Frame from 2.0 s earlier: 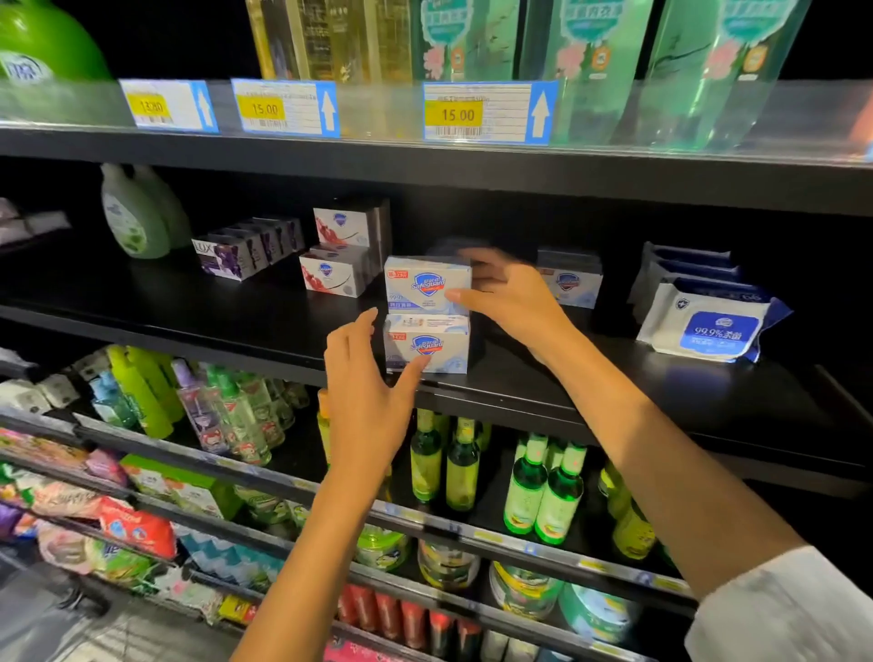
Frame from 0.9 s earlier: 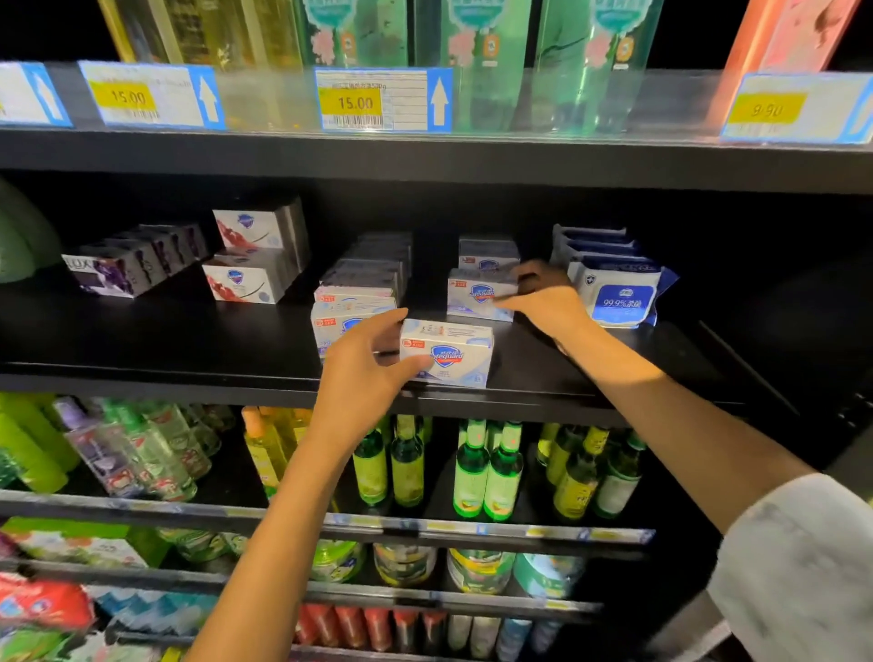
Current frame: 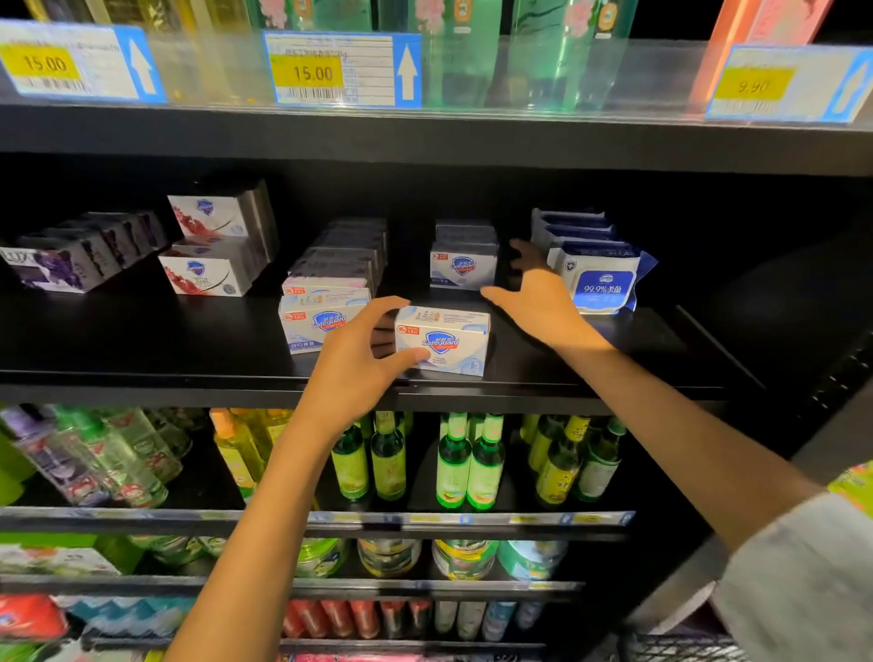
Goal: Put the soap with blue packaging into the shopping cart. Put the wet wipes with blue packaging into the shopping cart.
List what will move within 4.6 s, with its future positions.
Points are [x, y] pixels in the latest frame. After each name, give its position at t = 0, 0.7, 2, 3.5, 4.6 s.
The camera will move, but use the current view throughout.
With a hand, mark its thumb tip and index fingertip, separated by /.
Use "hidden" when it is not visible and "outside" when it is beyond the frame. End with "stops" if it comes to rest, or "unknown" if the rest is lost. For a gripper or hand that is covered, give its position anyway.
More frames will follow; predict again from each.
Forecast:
white and blue Safeguard soap box: [442, 341] [465, 289] [465, 273] [465, 273] hidden
white and blue Safeguard soap box: [322, 322] [322, 322] [330, 335] [461, 292] [460, 293]
blue and white wet wipes pack: [597, 281] [597, 281] [597, 281] [597, 281] [582, 290]
left hand: [425, 352]/[407, 302] [454, 295]/[431, 285] [298, 343]/[278, 290] [451, 295]/[422, 301] [501, 401]/[503, 351]
right hand: [485, 291]/[510, 249] [523, 381]/[518, 339] [534, 407]/[511, 350] [531, 407]/[519, 345] [587, 299]/[617, 271]

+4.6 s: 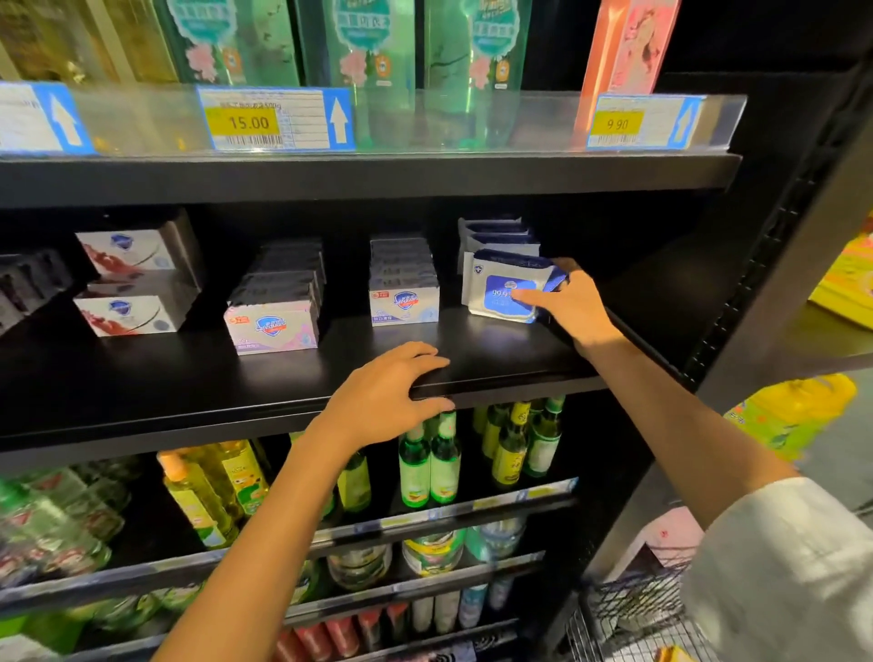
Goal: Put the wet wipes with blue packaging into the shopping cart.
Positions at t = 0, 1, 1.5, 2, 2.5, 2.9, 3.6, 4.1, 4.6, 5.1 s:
blue and white wet wipes pack: [510, 289] [518, 306] [520, 298] [529, 296] [511, 298] [517, 304] [510, 303] [519, 303] [513, 300] [511, 295]
left hand: [453, 398]/[449, 353] [511, 319]/[483, 293] [511, 321]/[484, 278] [512, 316]/[498, 290] [499, 306]/[474, 272] [514, 338]/[492, 271] [501, 313]/[493, 288] [504, 312]/[490, 283] [499, 300]/[491, 290] [498, 304]/[482, 283]
right hand: [516, 297]/[538, 270] [535, 290]/[539, 277] [558, 280]/[533, 277] [553, 290]/[546, 275] [548, 283]/[539, 262] [537, 295]/[528, 283] [530, 307]/[547, 259] [528, 312]/[534, 281] [524, 310]/[533, 269] [538, 296]/[530, 279]

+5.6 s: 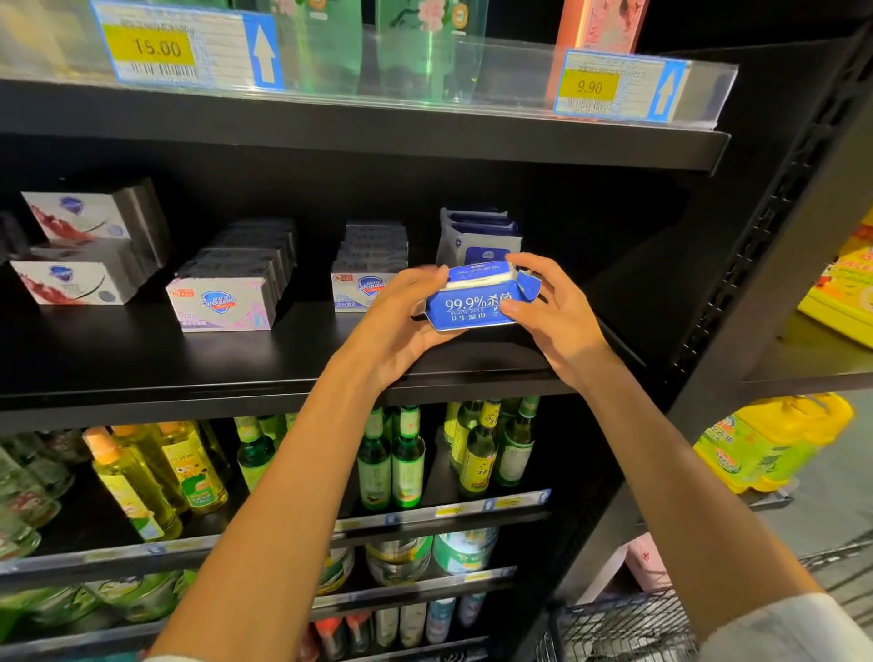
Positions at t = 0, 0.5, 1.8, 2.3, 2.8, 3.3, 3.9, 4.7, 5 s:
blue and white wet wipes pack: [476, 296] [471, 292] [369, 311] [320, 311] stops
blue and white wet wipes pack: [483, 247] [483, 247] [483, 247] [483, 247] [483, 247] [481, 260] [469, 276] [508, 301] [493, 297]
left hand: [449, 273]/[447, 282] [453, 291]/[436, 259] [368, 317]/[336, 273] [322, 324]/[286, 273] [287, 336]/[243, 279] [387, 394]/[372, 362] [388, 392]/[374, 362] [478, 295]/[457, 272] [463, 299]/[444, 276]
right hand: [503, 298]/[511, 262] [514, 274]/[514, 254] [470, 326]/[466, 305] [459, 352]/[458, 331] [477, 305]/[484, 286] [481, 273]/[518, 234] [471, 272]/[495, 253] [517, 287]/[513, 277] [514, 287]/[512, 272]

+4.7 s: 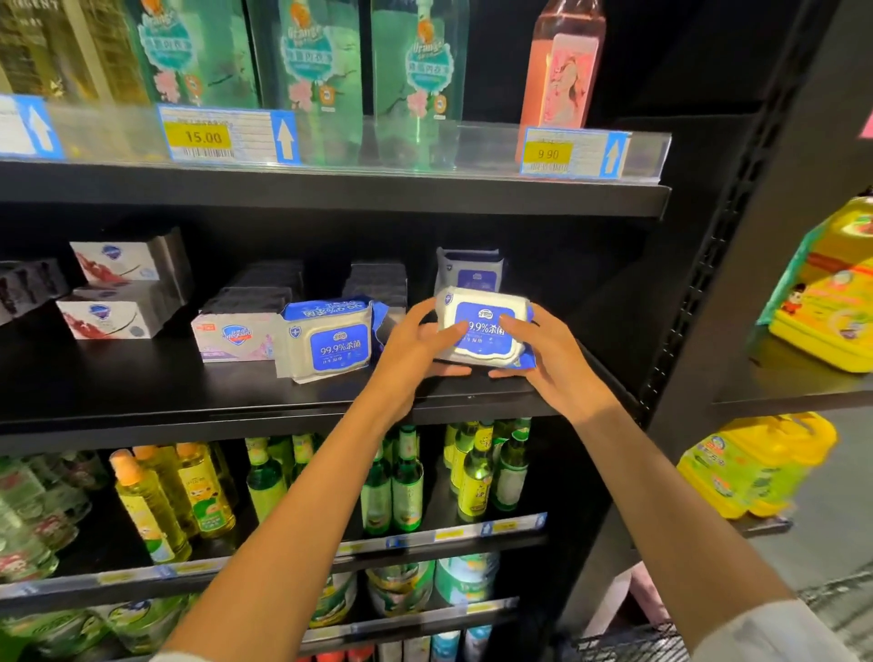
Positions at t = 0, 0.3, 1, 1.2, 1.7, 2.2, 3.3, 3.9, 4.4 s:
left hand: [467, 325]/[449, 305] [454, 329]/[438, 309] [452, 308]/[449, 306] [454, 326]/[448, 321] [455, 337]/[445, 315] [450, 327]/[442, 308] [457, 327]/[446, 305] [451, 339]/[438, 300] [458, 329]/[443, 301]
right hand: [502, 318]/[500, 309] [499, 318]/[499, 305] [491, 339]/[500, 306] [486, 341]/[495, 307] [489, 334]/[491, 310] [487, 348]/[496, 307] [490, 344]/[500, 307] [509, 302]/[494, 300] [497, 321]/[498, 307]

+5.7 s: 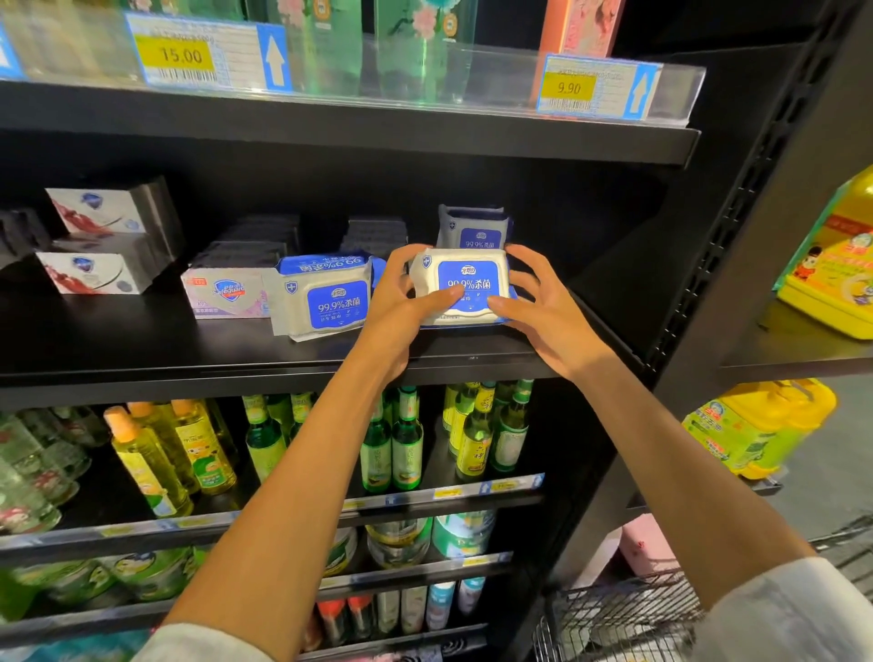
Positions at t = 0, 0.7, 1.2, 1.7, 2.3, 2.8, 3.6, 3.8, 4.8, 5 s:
blue and white wet wipes pack: [461, 287] [371, 319] [339, 314] stops
blue and white wet wipes pack: [476, 233] [476, 233] [476, 233] [476, 233] [475, 240] [476, 247] [510, 284] [515, 280] [496, 281] [498, 280]
left hand: [462, 291]/[435, 255] [380, 336]/[337, 277] [347, 334]/[287, 272] [395, 353]/[380, 326] [478, 365]/[473, 324] [479, 367]/[473, 325] [471, 300]/[451, 288] [479, 274]/[450, 251] [483, 291]/[462, 260] [481, 276]/[460, 260]
right hand: [490, 296]/[503, 254] [472, 358]/[470, 325] [473, 355]/[470, 323] [480, 299]/[482, 284] [481, 254]/[518, 221] [473, 250]/[503, 232] [521, 272]/[529, 266] [525, 270]/[532, 264] [525, 264]/[517, 261] [523, 269]/[517, 262]

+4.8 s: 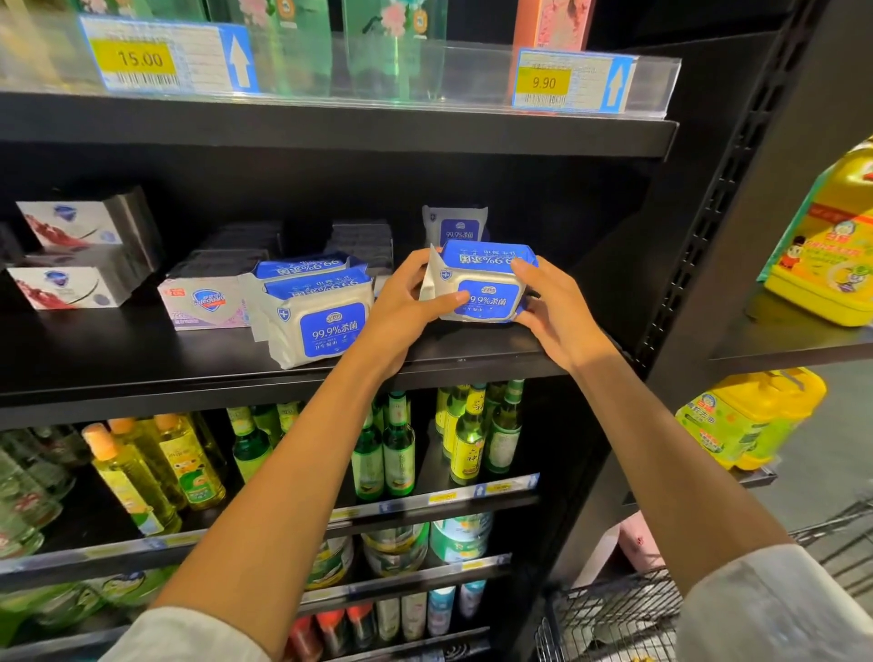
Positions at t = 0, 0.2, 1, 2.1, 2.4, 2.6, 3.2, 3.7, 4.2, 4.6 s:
left hand: [468, 291]/[446, 261] [465, 277]/[444, 261] [463, 289]/[450, 270] [458, 291]/[438, 257] [456, 279]/[433, 254] [462, 293]/[450, 270] [457, 299]/[440, 267] [460, 286]/[437, 268] [452, 276]/[450, 274] [457, 291]/[449, 271]
right hand: [510, 263]/[502, 260] [508, 268]/[502, 261] [501, 278]/[500, 264] [500, 272]/[506, 254] [502, 284]/[511, 253] [499, 294]/[506, 258] [520, 248]/[495, 256] [521, 257]/[515, 255] [502, 279]/[499, 260] [515, 254]/[506, 259]

